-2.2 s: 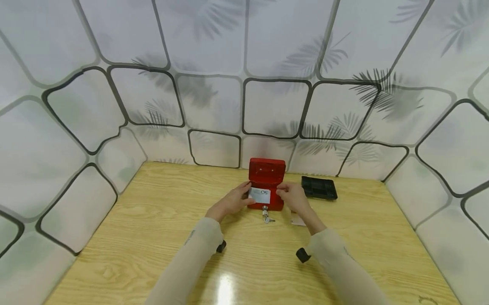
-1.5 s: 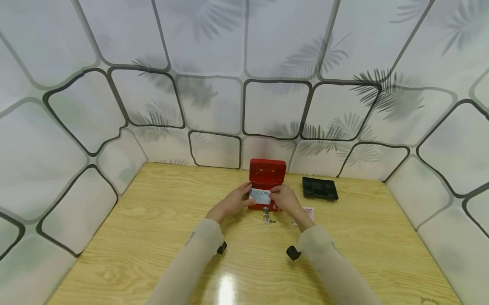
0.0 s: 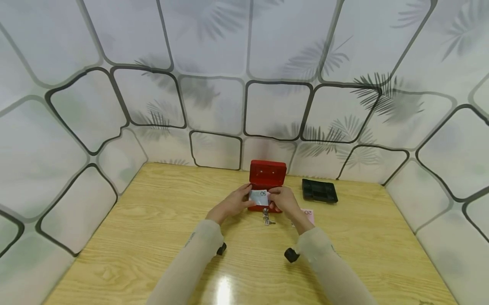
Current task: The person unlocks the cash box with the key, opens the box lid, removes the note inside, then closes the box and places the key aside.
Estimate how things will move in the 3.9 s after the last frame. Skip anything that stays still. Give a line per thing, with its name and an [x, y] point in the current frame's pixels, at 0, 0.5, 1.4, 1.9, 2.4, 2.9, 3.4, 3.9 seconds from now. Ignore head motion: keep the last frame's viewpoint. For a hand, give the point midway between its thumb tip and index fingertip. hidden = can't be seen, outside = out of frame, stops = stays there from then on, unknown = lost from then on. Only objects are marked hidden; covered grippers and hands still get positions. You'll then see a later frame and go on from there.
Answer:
green 50 banknote: [259, 197] [259, 197] [264, 191] [270, 186] [286, 182] [317, 190] [338, 208] [335, 217]
right hand: [268, 194] [267, 198] [271, 191] [279, 185] [296, 180] [325, 188] [347, 206] [343, 216]

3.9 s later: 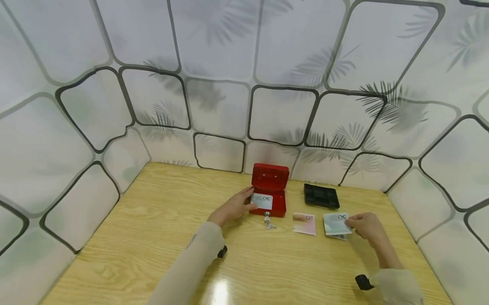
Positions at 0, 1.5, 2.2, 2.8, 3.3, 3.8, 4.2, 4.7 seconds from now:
right hand: [345, 223] [339, 230] [342, 220] [308, 200] [282, 195] [271, 199] [268, 206] [268, 202]

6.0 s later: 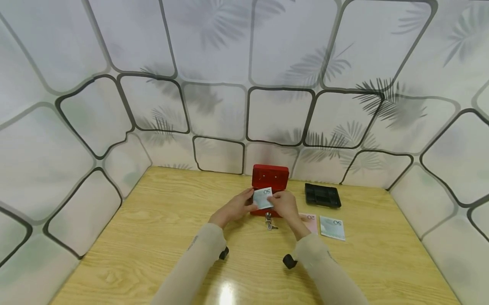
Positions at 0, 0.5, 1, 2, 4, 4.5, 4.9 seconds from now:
green 50 banknote: [263, 198] [272, 190] [289, 189] [357, 208] [361, 234] stops
right hand: [269, 200] [278, 191] [297, 190] [365, 211] [371, 237] [375, 230] [347, 208]

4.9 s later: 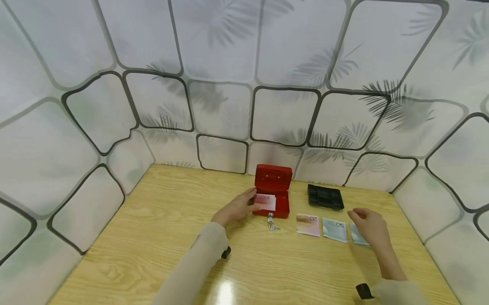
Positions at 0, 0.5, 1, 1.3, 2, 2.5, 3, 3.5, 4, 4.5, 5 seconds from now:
pink 100 banknote: [265, 202] [265, 202] [265, 202] [265, 202] [264, 202] [265, 200] [263, 200] [266, 196] [272, 188] [297, 186] [324, 209]
right hand: [350, 210] [304, 198] [281, 197] [276, 201] [272, 207] [274, 198] [269, 202] [272, 198] [280, 190] [304, 190] [331, 212]

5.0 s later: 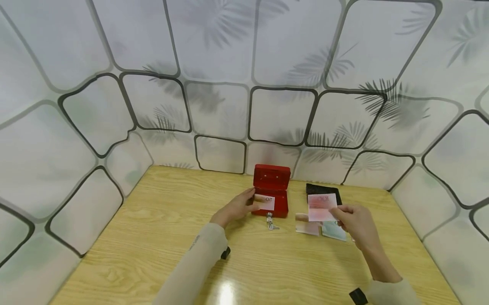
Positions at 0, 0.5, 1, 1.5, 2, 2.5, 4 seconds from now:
pink 100 banknote: [322, 208] [327, 237] [313, 250] [310, 251] [310, 251] [310, 252] [303, 252]
right hand: [329, 211] [333, 240] [320, 252] [317, 254] [318, 254] [318, 254] [280, 195]

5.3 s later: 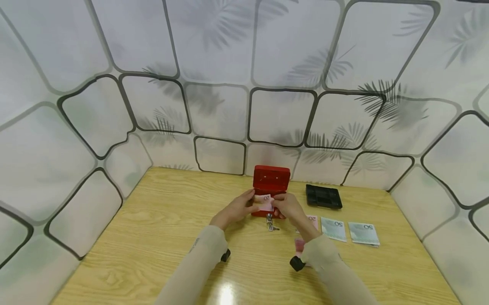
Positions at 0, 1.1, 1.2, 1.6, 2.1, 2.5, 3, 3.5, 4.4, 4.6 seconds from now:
brownish-pink 20 banknote: [264, 202] [264, 202] [264, 201] [266, 197] [270, 190] [277, 187] [298, 191] [332, 206] [355, 249] [349, 252]
right hand: [271, 200] [272, 205] [272, 203] [273, 198] [278, 192] [285, 191] [306, 194] [340, 208] [364, 253] [358, 257]

